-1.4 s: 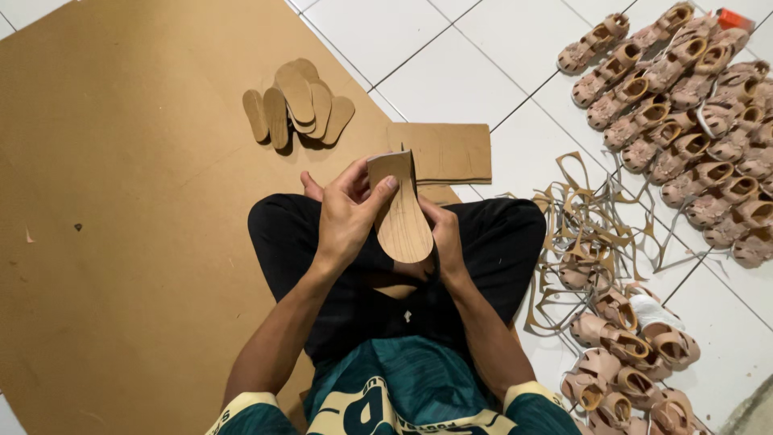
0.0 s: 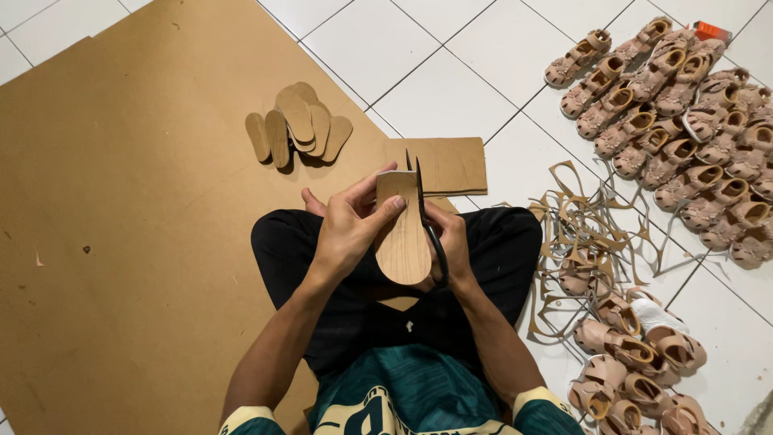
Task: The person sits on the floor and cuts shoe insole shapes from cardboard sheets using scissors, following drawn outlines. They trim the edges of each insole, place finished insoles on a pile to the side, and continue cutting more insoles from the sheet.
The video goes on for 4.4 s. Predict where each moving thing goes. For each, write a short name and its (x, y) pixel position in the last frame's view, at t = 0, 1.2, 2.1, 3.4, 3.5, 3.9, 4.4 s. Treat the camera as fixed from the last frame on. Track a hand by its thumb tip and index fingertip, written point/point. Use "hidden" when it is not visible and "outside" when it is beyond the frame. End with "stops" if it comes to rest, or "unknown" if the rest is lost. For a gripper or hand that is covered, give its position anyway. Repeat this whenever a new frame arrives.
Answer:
black scissors: (423, 215) (423, 218) (405, 211) (414, 209) (414, 210) (409, 210) (407, 208)
cardboard insole with pen lines: (401, 228) (383, 214) (360, 195) (359, 195) (358, 194) (354, 187) (350, 189)
left hand: (402, 201)/(395, 164) (367, 185)/(370, 156) (387, 183)/(354, 156) (383, 191)/(367, 163) (383, 191)/(367, 162) (376, 182)/(362, 152) (379, 184)/(373, 163)
right hand: (409, 223)/(404, 210) (409, 221)/(406, 214) (391, 209)/(386, 204) (398, 209)/(395, 203) (399, 210)/(395, 203) (393, 210)/(392, 201) (388, 209)/(389, 202)

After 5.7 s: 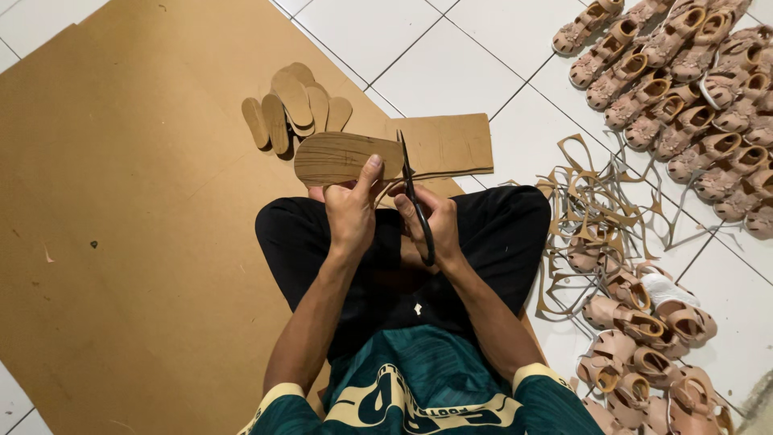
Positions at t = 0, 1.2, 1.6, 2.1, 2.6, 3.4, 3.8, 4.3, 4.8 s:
black scissors: (412, 196) (418, 201) (420, 203) (415, 205) (412, 202) (417, 208) (420, 209) (442, 193) (447, 197)
cardboard insole with pen lines: (349, 160) (351, 151) (351, 147) (351, 139) (353, 149) (358, 149) (362, 149) (343, 146) (392, 218)
left hand: (374, 160)/(379, 158) (379, 164)/(377, 167) (378, 163)/(377, 158) (369, 155)/(366, 152) (373, 165)/(373, 162) (377, 167)/(372, 158) (381, 168)/(376, 158) (367, 166)/(361, 155) (374, 203)/(373, 188)
right hand: (396, 196)/(393, 189) (403, 204)/(395, 198) (403, 208)/(400, 205) (400, 209)/(391, 192) (397, 208)/(396, 200) (401, 214)/(394, 205) (401, 215)/(400, 210) (424, 197)/(416, 196) (408, 219)/(411, 190)

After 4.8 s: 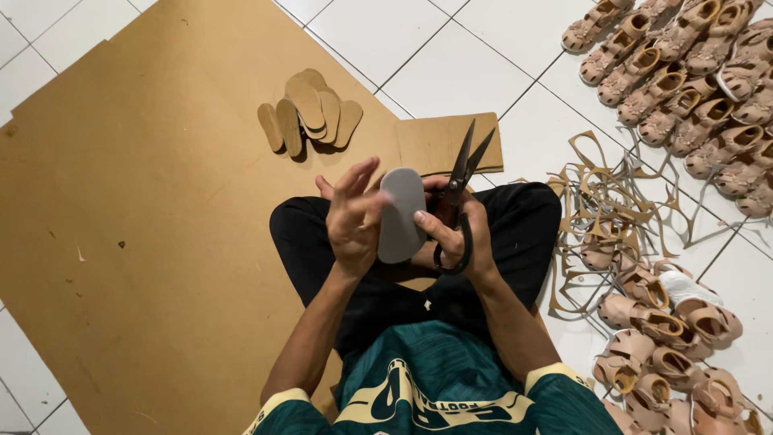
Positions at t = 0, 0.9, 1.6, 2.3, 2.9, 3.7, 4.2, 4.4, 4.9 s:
black scissors: (455, 193) (463, 177) (439, 226) (439, 229) (442, 215) (433, 217) (434, 219) (440, 215) (437, 221)
cardboard insole with pen lines: (401, 215) (399, 218) (398, 233) (382, 236) (340, 165) (342, 192) (335, 190) (332, 188) (338, 195)
left hand: (383, 199)/(381, 185) (405, 197)/(397, 179) (392, 200)/(398, 192) (389, 212)/(390, 200) (367, 167)/(366, 158) (375, 193)/(379, 181) (371, 197)/(374, 182) (370, 198)/(371, 183) (376, 208)/(374, 193)
right hand: (417, 215)/(419, 188) (427, 190)/(438, 161) (427, 240)/(437, 208) (431, 248)/(444, 220) (424, 228)/(434, 206) (413, 247)/(433, 204) (420, 252)/(437, 211) (422, 247)/(440, 207) (419, 254)/(439, 211)

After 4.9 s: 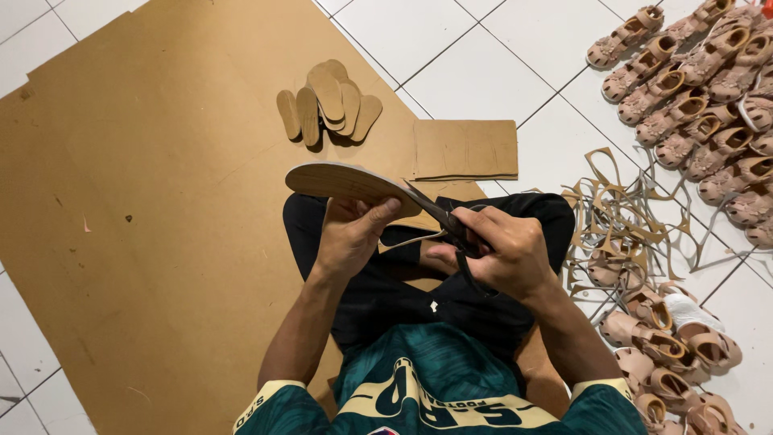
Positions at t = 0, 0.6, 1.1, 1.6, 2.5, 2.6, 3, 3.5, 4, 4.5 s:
black scissors: (451, 224) (473, 209) (468, 202) (453, 217) (485, 219) (484, 222) (502, 242) (492, 217) (433, 246) (437, 218)
cardboard insole with pen lines: (353, 188) (356, 174) (402, 188) (369, 169) (301, 123) (299, 80) (324, 94) stops
cardboard sheet with drawn outlines: (415, 220) (415, 220) (415, 220) (415, 220) (415, 220) (415, 220) (411, 212) (384, 143) (361, 109) (392, 109)
left hand: (390, 204)/(389, 189) (384, 189)/(390, 188) (393, 176)/(395, 167) (376, 173)/(363, 152) (309, 130)/(287, 106) (308, 85)/(282, 65) (409, 217)/(381, 183) (350, 176)/(337, 166) (355, 148)/(347, 132) (380, 155)/(377, 125)
right hand: (429, 255)/(453, 213) (448, 225)/(459, 207) (437, 215)/(450, 199) (427, 233)/(447, 202) (461, 229)/(468, 220) (467, 232)/(469, 228) (484, 244)/(484, 246) (466, 218)/(476, 208) (424, 248)/(419, 247) (425, 224)/(422, 200)

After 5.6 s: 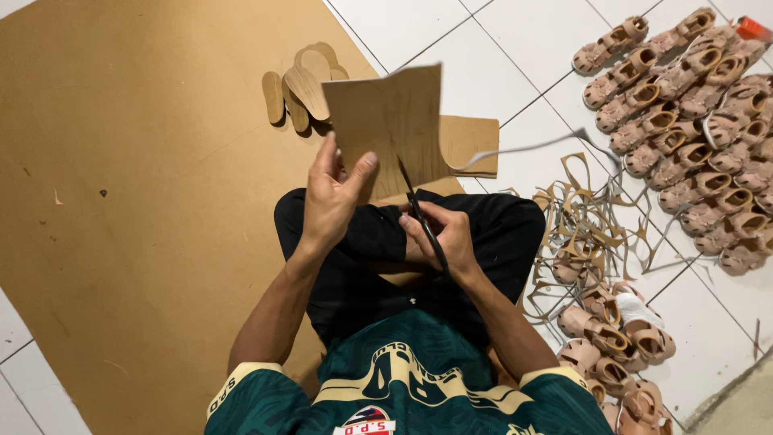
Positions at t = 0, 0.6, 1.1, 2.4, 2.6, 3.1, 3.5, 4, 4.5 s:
black scissors: (417, 213) (420, 214) (427, 214) (438, 211) (435, 203) stops
cardboard sheet with drawn outlines: (385, 133) (394, 145) (407, 157) (418, 182) (417, 178) (422, 192) (423, 198) (425, 204) (415, 209)
left hand: (374, 157)/(366, 131) (379, 161)/(373, 134) (388, 168)/(379, 139) (402, 163)/(397, 146) (400, 157)/(398, 139) (409, 168)/(408, 146) (414, 170)/(410, 138) (415, 173)/(400, 135) (414, 180)/(397, 135)
right hand: (403, 218)/(404, 211) (405, 221)/(406, 218) (408, 215)/(408, 212) (421, 218)/(416, 218) (422, 217)/(417, 208) (421, 213)/(418, 204) (422, 210)/(420, 195) stops

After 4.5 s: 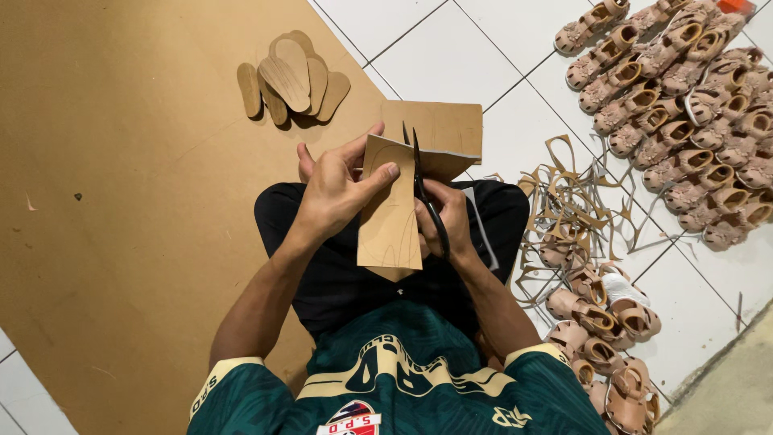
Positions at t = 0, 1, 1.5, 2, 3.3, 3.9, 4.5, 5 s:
black scissors: (420, 190) (418, 176) (399, 152) (402, 150) (408, 152) stops
cardboard sheet with drawn outlines: (393, 201) (365, 161) (342, 137) (345, 141) (343, 137) (343, 135) (339, 119) (343, 111)
left hand: (397, 170)/(377, 124) (329, 136)/(359, 106) (369, 125)/(382, 121) (376, 126)/(386, 128) (373, 127)/(365, 98) (374, 128)/(369, 97) (369, 120)/(369, 119) (375, 126)/(377, 134)
right hand: (408, 197)/(408, 187) (402, 178)/(403, 182) (387, 155)/(384, 155) (387, 150)/(386, 158) (391, 154)/(393, 165) (394, 160)/(389, 160) (386, 157)/(387, 161) (393, 159)/(391, 165)

